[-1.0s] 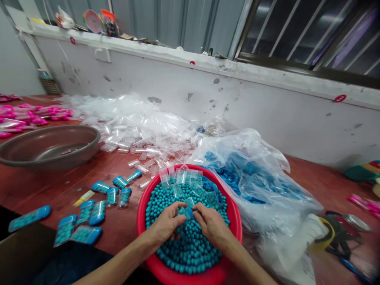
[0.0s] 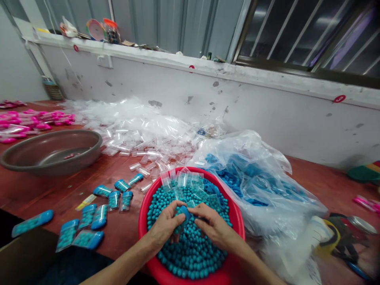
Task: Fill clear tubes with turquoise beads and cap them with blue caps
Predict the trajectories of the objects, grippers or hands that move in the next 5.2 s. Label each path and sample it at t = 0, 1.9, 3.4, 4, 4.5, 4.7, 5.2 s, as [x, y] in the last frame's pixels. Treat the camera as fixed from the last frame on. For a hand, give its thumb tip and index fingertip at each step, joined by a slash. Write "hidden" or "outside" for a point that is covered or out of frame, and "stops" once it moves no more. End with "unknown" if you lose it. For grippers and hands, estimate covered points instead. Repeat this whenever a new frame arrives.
clear plastic tube: [179, 222] hidden [106, 223] stops
blue cap: [183, 211] hidden [110, 212] stops
clear plastic tube: hidden [191, 209] [186, 218] [185, 219] [188, 216] [187, 217] [187, 220]
left hand: [189, 214]/[187, 209] [123, 197]/[123, 184] [196, 225]/[194, 222] [199, 224]/[192, 217] [199, 222]/[192, 217] [198, 222]/[193, 217] [194, 219]/[192, 217]
right hand: [194, 220]/[188, 215] [213, 204]/[210, 192] [217, 200]/[214, 200] [208, 213]/[205, 212] [213, 201]/[211, 205] [209, 208]/[206, 207] [206, 217]/[196, 213]

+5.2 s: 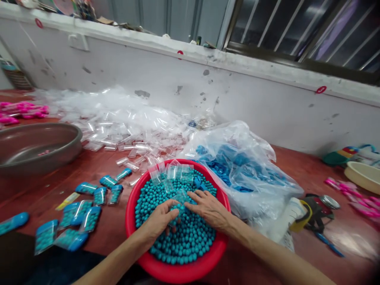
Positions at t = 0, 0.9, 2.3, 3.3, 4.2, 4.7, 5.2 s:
clear plastic tube: [177, 211] [175, 208] [176, 213] [180, 214] [140, 181] [122, 166] [122, 166]
blue cap: [191, 201] [183, 200] [179, 205] [182, 204] [145, 176] [129, 163] [129, 163]
clear plastic tube: hidden hidden hidden hidden [174, 206] [181, 207] [187, 213]
left hand: [182, 210]/[181, 207] [183, 209]/[183, 203] [181, 206]/[180, 201] [185, 207]/[186, 198] [96, 197]/[93, 183] [184, 207]/[185, 206] [193, 210]/[192, 210]
right hand: [195, 206]/[185, 204] [188, 205]/[180, 199] [189, 204]/[188, 190] [173, 234]/[180, 193] [191, 196]/[188, 189] [187, 204]/[181, 201] [198, 211]/[192, 205]

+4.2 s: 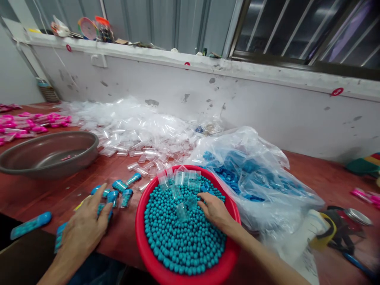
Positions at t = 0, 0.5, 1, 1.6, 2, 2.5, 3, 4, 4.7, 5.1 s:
clear plastic tube: [150, 187] [134, 172] stops
blue cap: [155, 182] [139, 169] stops
clear plastic tube: [182, 213] [189, 213] [195, 220] [191, 216] [186, 215] [185, 217] [183, 220] [185, 227] [142, 210] [119, 202]
blue cap: hidden [205, 188] [205, 188] [200, 196] [196, 201] [190, 210] [188, 211] [185, 214] [143, 201] [121, 194]
left hand: [111, 200]/[108, 186] [192, 214]/[193, 214] [201, 218]/[200, 218] [197, 211]/[194, 210] [194, 211]/[190, 212] [195, 214]/[192, 207] [190, 212]/[188, 205] [190, 217]/[191, 212] [123, 194]/[124, 185] [177, 212]/[175, 207]
right hand: [199, 203]/[196, 196] [195, 211]/[189, 208] [206, 219]/[200, 212] [206, 191]/[204, 191] [201, 208]/[197, 208] [198, 215]/[189, 212] [197, 217]/[191, 212] [177, 246]/[181, 210] [196, 214]/[192, 208] [196, 211]/[192, 201]

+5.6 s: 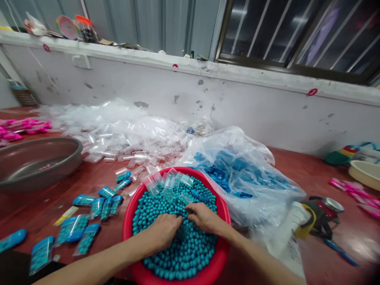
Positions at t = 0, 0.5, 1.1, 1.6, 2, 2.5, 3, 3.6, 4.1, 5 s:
clear plastic tube: [180, 230] [189, 230] [181, 213] [174, 214] [174, 217] [174, 223] [175, 225] [170, 224] [168, 223] [166, 222]
blue cap: hidden [199, 193] [199, 207] [195, 207] [192, 207] [179, 212] [179, 215] [175, 212] [171, 212] [168, 208]
left hand: [172, 231]/[178, 228] [199, 223]/[202, 222] [182, 210]/[182, 213] [174, 210]/[177, 209] [179, 218]/[180, 214] [181, 218]/[181, 210] [180, 221]/[180, 208] [175, 213]/[174, 207] [173, 214]/[173, 206] [172, 211]/[171, 202]
right hand: [190, 215]/[184, 215] [197, 202]/[195, 194] [203, 213]/[196, 213] [188, 218]/[186, 216] [189, 209]/[185, 192] [183, 213]/[175, 217] [185, 220]/[178, 223] [182, 220]/[176, 216] [183, 210]/[181, 200] [166, 252]/[170, 197]

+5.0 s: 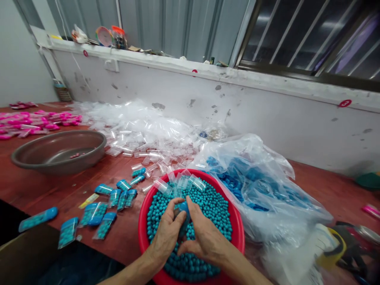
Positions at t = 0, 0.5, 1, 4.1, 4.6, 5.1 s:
clear plastic tube: [181, 221] [185, 230] hidden hidden hidden hidden
blue cap: [183, 207] [185, 217] hidden hidden hidden hidden
left hand: [187, 210]/[186, 201] [189, 220]/[191, 216] [128, 199]/[128, 187] [243, 171]/[241, 173] [237, 167]/[235, 168] [230, 164]/[227, 166]
right hand: [179, 250]/[187, 197] [180, 250]/[183, 210] [191, 220]/[188, 209] unknown

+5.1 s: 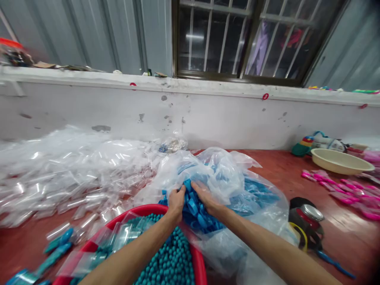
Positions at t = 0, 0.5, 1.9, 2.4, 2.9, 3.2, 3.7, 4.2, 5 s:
handful of blue caps: [191, 198] [164, 216] [156, 255] stops
left hand: [185, 185]/[185, 185] [161, 224]/[165, 220] unknown
right hand: [189, 186]/[187, 183] [163, 216]/[169, 211] outside outside/[158, 274] outside outside outside outside outside

